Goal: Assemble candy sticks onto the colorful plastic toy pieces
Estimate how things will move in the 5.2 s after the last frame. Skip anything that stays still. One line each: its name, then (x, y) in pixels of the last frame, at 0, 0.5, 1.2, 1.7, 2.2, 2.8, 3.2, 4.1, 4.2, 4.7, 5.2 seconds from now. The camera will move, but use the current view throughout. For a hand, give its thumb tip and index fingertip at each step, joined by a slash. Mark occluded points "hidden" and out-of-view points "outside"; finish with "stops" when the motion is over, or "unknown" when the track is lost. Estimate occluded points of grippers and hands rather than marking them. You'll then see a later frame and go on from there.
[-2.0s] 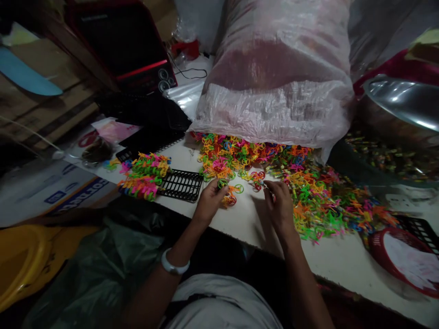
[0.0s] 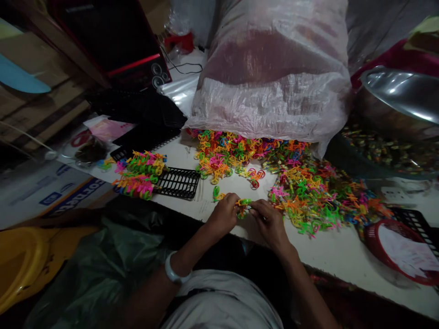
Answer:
orange toy bicycle with red wheels: (255, 176) (258, 175) (240, 187) (240, 189) (233, 194) (237, 191) (238, 192) hidden hidden hidden hidden
wrapped candy stick: hidden hidden hidden (258, 181) (253, 184) (245, 198) (245, 199) hidden hidden hidden hidden
few wrapped candy sticks: hidden hidden hidden hidden hidden hidden hidden hidden hidden (255, 185) (235, 204)
left hand: (236, 206)/(240, 208) (257, 191)/(261, 181) (243, 196)/(239, 187) (238, 193)/(237, 184) (236, 195)/(236, 189) (238, 194)/(238, 196) (236, 195)/(236, 196) (215, 190)/(217, 184) (217, 199)/(219, 188) (221, 202)/(217, 185) (222, 200)/(219, 192)
right hand: (250, 209)/(243, 206) (282, 187)/(284, 176) (271, 176)/(266, 168) (259, 181)/(268, 182) (255, 188)/(253, 185) (248, 204)/(245, 198) (249, 202)/(246, 196) (290, 188)/(287, 174) (272, 182)/(267, 174) (262, 182)/(259, 181) (230, 205)/(230, 204)

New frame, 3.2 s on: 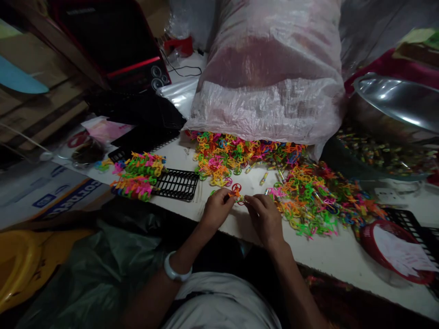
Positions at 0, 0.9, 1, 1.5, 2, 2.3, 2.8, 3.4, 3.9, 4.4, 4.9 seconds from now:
toy bicycle with green and red wheels: (216, 195) (216, 195) (216, 195) (220, 199) (221, 200) (229, 201) (235, 204) (258, 194) hidden hidden hidden
few wrapped candy sticks: hidden hidden hidden (254, 187) (233, 205) (245, 210) (245, 214) (274, 210) (255, 192) (239, 208) (249, 209)
left hand: (235, 196)/(235, 197) (214, 192)/(216, 186) (216, 200)/(218, 189) (220, 203)/(216, 186) (220, 201)/(218, 194) (230, 202)/(230, 200) (230, 202)/(232, 203) (233, 195)/(233, 188) (220, 198)/(224, 186) (226, 204)/(232, 197) (223, 196)/(221, 195)
right hand: (248, 203)/(244, 198) (288, 190)/(284, 176) (270, 183)/(265, 175) (260, 183)/(258, 182) (229, 206)/(229, 205) (237, 208)/(237, 202) (240, 210)/(236, 206) (268, 202)/(266, 196) (252, 194)/(250, 190) (236, 205)/(235, 203) (245, 210)/(244, 206)

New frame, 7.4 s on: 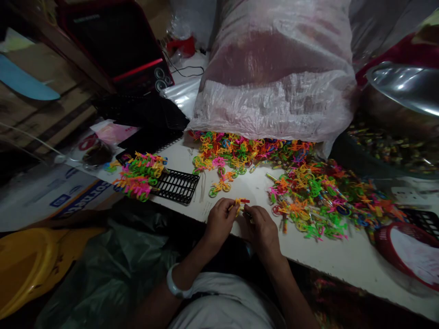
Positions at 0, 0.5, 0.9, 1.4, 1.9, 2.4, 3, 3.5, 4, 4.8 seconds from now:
yellow toy bicycle with red wheel: (240, 206) (263, 198) hidden hidden hidden hidden hidden hidden hidden hidden
orange toy bicycle with lime wheels: (219, 187) (219, 187) (231, 198) (240, 204) (243, 209) hidden hidden hidden hidden hidden
orange toy bicycle with green wheels: hidden hidden hidden (230, 175) (230, 175) (234, 181) (234, 196) (237, 200) (239, 200) hidden
few wrapped candy sticks: (248, 216) (282, 214) (247, 208) (242, 212) hidden hidden hidden hidden hidden hidden
left hand: (237, 205)/(238, 206) (237, 197)/(237, 195) (228, 197)/(228, 196) (234, 203)/(237, 203) (239, 206)/(241, 206) (232, 190)/(235, 182) (233, 192)/(234, 191) (237, 199)/(235, 197) (234, 203)/(238, 198) (244, 175)/(248, 159)
right hand: (248, 215)/(242, 207) (274, 207)/(275, 199) (248, 211)/(250, 196) (244, 212)/(244, 210) (248, 212)/(251, 211) (270, 179)/(264, 169) (237, 198)/(238, 194) (244, 208)/(241, 203) (245, 206)/(240, 202) (281, 174)/(278, 164)

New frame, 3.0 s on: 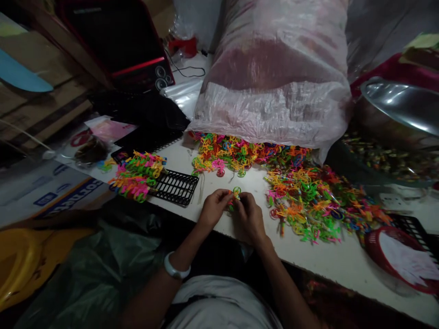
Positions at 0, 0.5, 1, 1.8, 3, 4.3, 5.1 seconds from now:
bunch of wrapped candy sticks: hidden hidden hidden hidden (254, 177) (263, 206) (258, 199)
left hand: (233, 194)/(233, 193) (237, 202)/(235, 199) (233, 205)/(237, 200) (244, 178)/(248, 162) (233, 178)/(237, 174) (233, 196)/(232, 190) (238, 207)/(237, 193)
right hand: (237, 201)/(237, 197) (244, 210)/(241, 205) (244, 209)/(240, 205) (280, 178)/(278, 168) (254, 177)/(255, 176) (250, 203)/(252, 206) (248, 200)/(245, 195)

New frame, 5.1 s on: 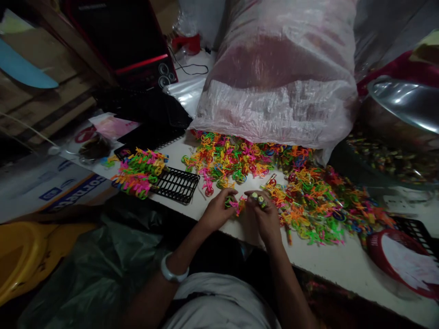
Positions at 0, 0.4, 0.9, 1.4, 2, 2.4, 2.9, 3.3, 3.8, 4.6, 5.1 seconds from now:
pink toy bicycle with green wheels: (235, 205) (237, 215) (241, 209) (238, 202) (240, 209) (254, 211) hidden hidden hidden hidden hidden
bunch of wrapped candy sticks: (259, 199) (259, 207) (267, 213) (261, 218) (262, 218) (283, 219) (280, 222) (274, 223) (271, 223) (276, 224) (273, 221)
left hand: (238, 206)/(238, 193) (241, 207)/(236, 197) (242, 207)/(240, 204) (241, 206)/(240, 205) (238, 214)/(240, 216) (249, 212)/(249, 207) (246, 207)/(244, 208) (245, 207)/(245, 208) (247, 212)/(250, 213) (245, 210)/(248, 211) (247, 214)/(247, 216)
right hand: (249, 200)/(246, 195) (248, 205)/(247, 202) (255, 207)/(255, 203) (252, 211)/(249, 204) (251, 212)/(247, 211) (271, 211)/(267, 210) (266, 216)/(264, 216) (261, 216)/(261, 214) (259, 214)/(257, 219) (263, 215)/(260, 218) (259, 215)/(255, 219)

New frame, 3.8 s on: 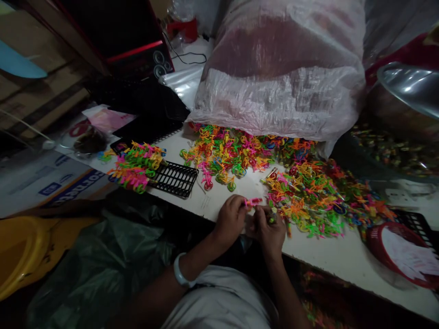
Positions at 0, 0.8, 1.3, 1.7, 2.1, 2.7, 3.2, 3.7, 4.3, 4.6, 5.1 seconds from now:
yellow toy bicycle with green wheels: (228, 182) (228, 182) (228, 182) (230, 181) (227, 186) (232, 197) (237, 200) (239, 208) hidden hidden hidden
pink toy bicycle: (206, 179) (206, 179) (206, 179) (206, 179) (206, 179) (206, 179) (206, 179) (206, 179) (208, 189) (203, 193) (225, 204)
bunch of wrapped candy sticks: (270, 217) (276, 217) (273, 214) (305, 213) (234, 189) (247, 210) (243, 209) (253, 214) (251, 210) (249, 208) (247, 204)
left hand: (246, 206)/(250, 207) (244, 204)/(247, 204) (246, 208)/(247, 209) (231, 184)/(227, 174) (224, 182)/(222, 180) (235, 199)/(233, 194) (230, 200)/(237, 196) (234, 208)/(240, 207) (204, 189)/(210, 180) (204, 194)/(205, 198) (232, 198)/(231, 199)
right hand: (259, 207)/(257, 212) (262, 208)/(260, 211) (259, 209)/(255, 213) (295, 202)/(296, 193) (231, 191)/(228, 183) (245, 210)/(239, 200) (245, 212)/(239, 202) (248, 212)/(240, 207) (297, 207)/(296, 194) (213, 195)/(212, 195) (244, 205)/(244, 197)

